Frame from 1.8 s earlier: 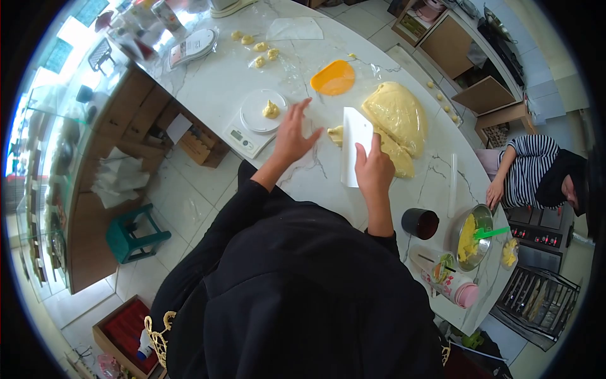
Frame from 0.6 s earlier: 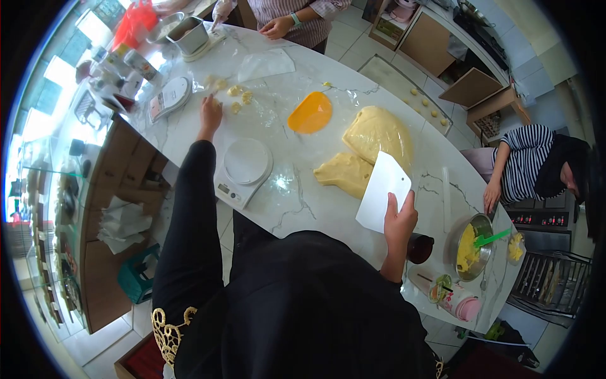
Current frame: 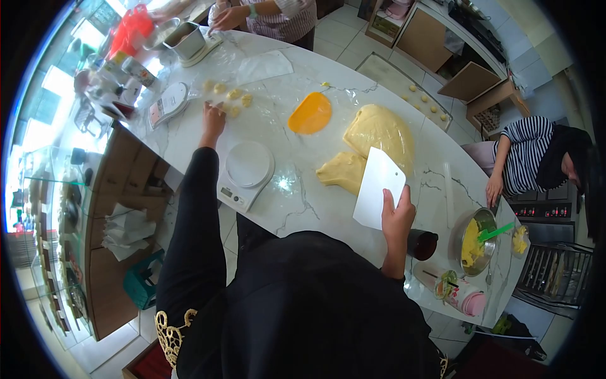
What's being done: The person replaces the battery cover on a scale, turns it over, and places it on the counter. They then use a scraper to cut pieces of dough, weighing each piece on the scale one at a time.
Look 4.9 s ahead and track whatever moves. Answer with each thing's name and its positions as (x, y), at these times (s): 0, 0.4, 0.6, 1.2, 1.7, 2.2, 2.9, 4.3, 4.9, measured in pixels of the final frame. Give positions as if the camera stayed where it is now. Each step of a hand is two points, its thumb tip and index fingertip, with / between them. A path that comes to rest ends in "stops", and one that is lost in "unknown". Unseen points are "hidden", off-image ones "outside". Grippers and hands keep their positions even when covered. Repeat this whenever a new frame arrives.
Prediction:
white dough scraper: (379, 187) (373, 192) (354, 183) (323, 185) (336, 188) (353, 197) (356, 204) (338, 197) (327, 189)
small yellow dough piece: hidden hidden hidden (315, 177) (252, 150) (246, 161) stops
left hand: (222, 110)/(222, 97) (237, 123)/(232, 106) (318, 176)/(319, 152) (315, 180)/(316, 172) (244, 152)/(239, 136) (250, 158)/(243, 142) (321, 179)/(330, 160) (317, 178)/(315, 175) (300, 174)/(300, 169)
right hand: (386, 187)/(395, 191) (379, 190)/(389, 191) (356, 182)/(368, 174) (323, 178)/(328, 168) (340, 182)/(350, 168) (357, 193)/(370, 181) (361, 199)/(373, 189) (341, 190)/(351, 179) (333, 177)/(341, 166)

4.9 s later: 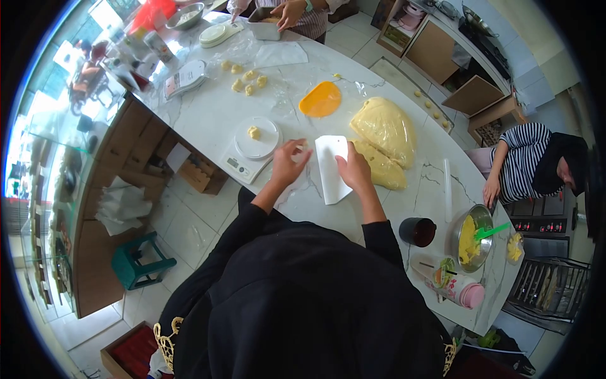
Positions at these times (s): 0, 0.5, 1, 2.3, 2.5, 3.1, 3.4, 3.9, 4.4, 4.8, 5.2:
white dough scraper: (331, 168) (356, 180) (357, 184) (361, 184) (360, 185) (356, 185) (341, 179) (320, 158) (344, 167) (351, 183) (352, 186)
left hand: (308, 148)/(308, 145) (257, 131)/(255, 129) (255, 131)/(253, 123) (337, 167)/(336, 148) (335, 166)/(336, 149) (330, 165)/(326, 148) (327, 161)/(327, 154) (319, 167)/(315, 168) (270, 132)/(268, 120) (254, 130)/(253, 125) (251, 132)/(249, 131)
right hand: (338, 156)/(347, 147) (364, 176)/(375, 167) (366, 181)/(375, 176) (368, 181)/(379, 172) (366, 182)/(377, 174) (361, 180)/(372, 174) (346, 175)/(356, 169) (323, 170)/(330, 161) (349, 163)/(361, 156) (359, 183)/(370, 179) (359, 187)/(371, 182)

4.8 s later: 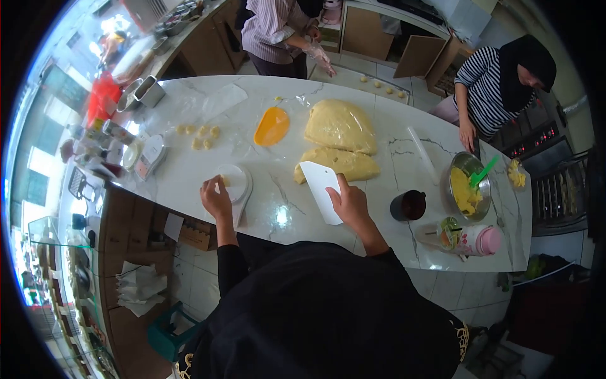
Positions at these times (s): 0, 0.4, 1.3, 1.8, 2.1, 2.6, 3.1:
white dough scraper: (321, 190) (322, 192) (332, 195) (322, 190) (322, 189) (304, 186) (287, 173)
left hand: (221, 178)/(218, 175) (220, 181)/(218, 181) (298, 181)/(298, 161) (299, 177)/(295, 170) (299, 174)/(295, 170) (292, 180)/(290, 177) (290, 184)/(289, 186)
right hand: (328, 187)/(337, 179) (330, 190)/(339, 181) (337, 195)/(348, 185) (329, 195)/(338, 184) (326, 191)/(336, 181) (304, 180)/(310, 166) (293, 181)/(296, 172)

